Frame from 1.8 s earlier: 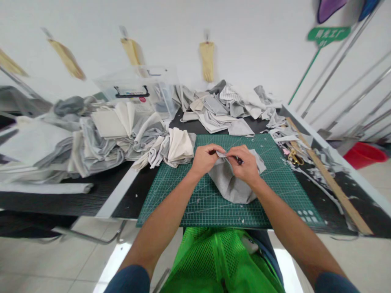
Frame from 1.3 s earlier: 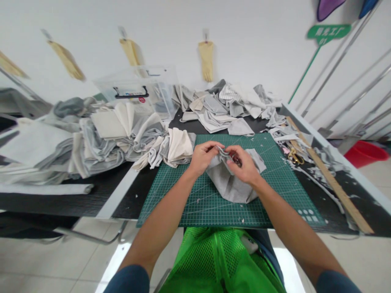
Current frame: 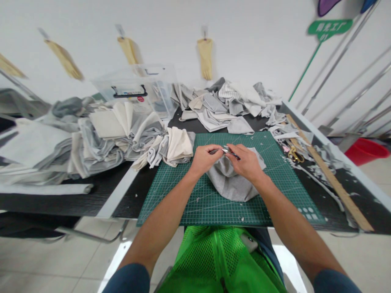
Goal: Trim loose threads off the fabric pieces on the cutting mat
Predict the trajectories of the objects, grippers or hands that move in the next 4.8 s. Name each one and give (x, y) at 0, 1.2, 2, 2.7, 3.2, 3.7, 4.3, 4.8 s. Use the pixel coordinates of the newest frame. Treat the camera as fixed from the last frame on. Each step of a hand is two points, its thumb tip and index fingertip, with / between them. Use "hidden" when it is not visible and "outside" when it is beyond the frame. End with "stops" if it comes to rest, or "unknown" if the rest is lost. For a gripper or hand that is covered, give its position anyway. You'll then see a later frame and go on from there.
black thread snips: (231, 152) (239, 153) (244, 147) (243, 148) (242, 149) (249, 147) (249, 145) (242, 149)
left hand: (222, 152)/(224, 151) (223, 150)/(224, 151) (225, 152)/(226, 154) (223, 152)/(221, 151) (221, 153)/(220, 151) (221, 153)/(221, 151) (228, 160)/(226, 154) (220, 147)/(222, 151)
right hand: (227, 156)/(224, 146) (230, 151)/(228, 148) (237, 145)/(235, 150) (235, 146)/(236, 155) (230, 151)/(229, 146) (240, 142)/(240, 155) (239, 142)/(238, 150) unknown

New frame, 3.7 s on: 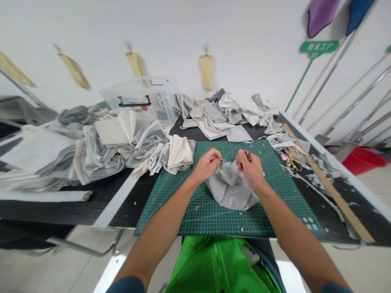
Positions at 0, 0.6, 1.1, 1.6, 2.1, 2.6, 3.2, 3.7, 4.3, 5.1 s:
grey fabric piece: (231, 186) (230, 190) (229, 190) (232, 186) (232, 185) (228, 182) (225, 183) (224, 184) (225, 186) (221, 182)
black thread snips: (248, 155) (248, 153) (242, 157) (236, 160) (235, 166) (235, 164) (241, 160) (238, 165) (237, 166) (241, 160)
left hand: (221, 161)/(221, 158) (228, 167)/(226, 162) (220, 155)/(222, 159) (226, 164)/(223, 154) (213, 159)/(214, 149) (212, 161)/(213, 150) (223, 164)/(219, 157) (216, 166)/(218, 166) (225, 177)/(225, 168) (221, 168)/(223, 162)

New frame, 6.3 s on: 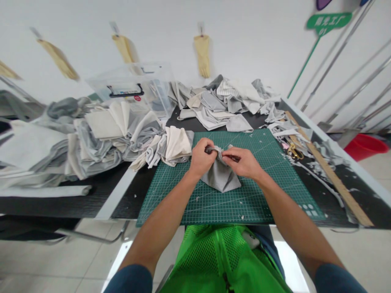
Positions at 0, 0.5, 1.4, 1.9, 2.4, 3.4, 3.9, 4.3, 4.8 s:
right hand: (225, 159)/(221, 157) (227, 155)/(224, 141) (225, 157)/(221, 152) (224, 157)/(221, 152) (224, 156)/(221, 153) (226, 158)/(223, 154) (227, 156)/(224, 154) (228, 155)/(226, 153) (227, 158)/(229, 154)

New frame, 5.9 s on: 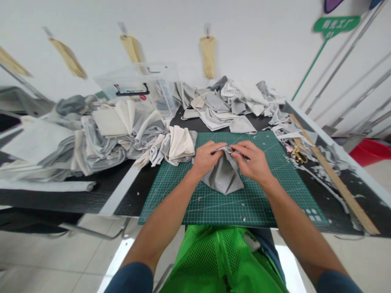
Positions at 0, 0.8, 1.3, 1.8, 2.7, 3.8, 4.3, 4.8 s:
left hand: (222, 150)/(227, 145) (222, 151)/(227, 145) (224, 151)/(229, 146) (224, 151)/(230, 147) (223, 150)/(229, 146) (220, 148)/(214, 156) (221, 146)/(215, 156) (224, 147)/(219, 155)
right hand: (234, 155)/(229, 148) (232, 156)/(226, 149) (232, 156)/(226, 150) (236, 153)/(230, 148) (237, 151)/(232, 147) (235, 153)/(233, 146) (230, 156)/(232, 141) (236, 151)/(235, 151)

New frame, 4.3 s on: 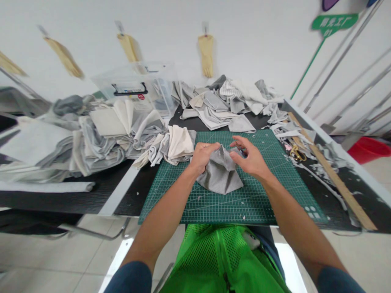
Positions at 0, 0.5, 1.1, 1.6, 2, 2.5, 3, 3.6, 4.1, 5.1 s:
black thread snips: (242, 149) (245, 150) (235, 156) (257, 143) (238, 154) (254, 144) (235, 153) (249, 148) (234, 153) (236, 151)
left hand: (220, 145)/(215, 155) (223, 145)/(218, 154) (224, 149)/(221, 154) (221, 151)/(222, 154) (228, 151)/(226, 157) (221, 144)/(217, 150) (226, 152)/(216, 152) (223, 149)/(224, 147) stops
right hand: (229, 155)/(231, 139) (235, 150)/(234, 150) (225, 161)/(224, 149) (247, 139)/(246, 150) (227, 154)/(227, 153) (249, 142)/(248, 136) (227, 156)/(226, 146) (240, 144)/(239, 149) (230, 155)/(227, 147) (231, 152)/(228, 148)

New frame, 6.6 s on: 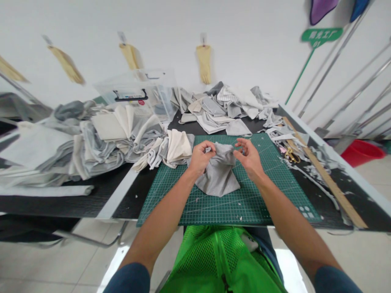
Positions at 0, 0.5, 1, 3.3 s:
grey fabric piece: (219, 171) (218, 173) (219, 173) (222, 153)
black thread snips: (244, 150) (238, 153) (241, 152) (234, 145)
left hand: (215, 155)/(214, 151) (219, 155)/(218, 151) (221, 157)/(221, 151) (224, 167)/(221, 142)
right hand: (233, 151)/(237, 140) (227, 154)/(227, 152) (231, 149)/(230, 152) (226, 146)/(227, 148)

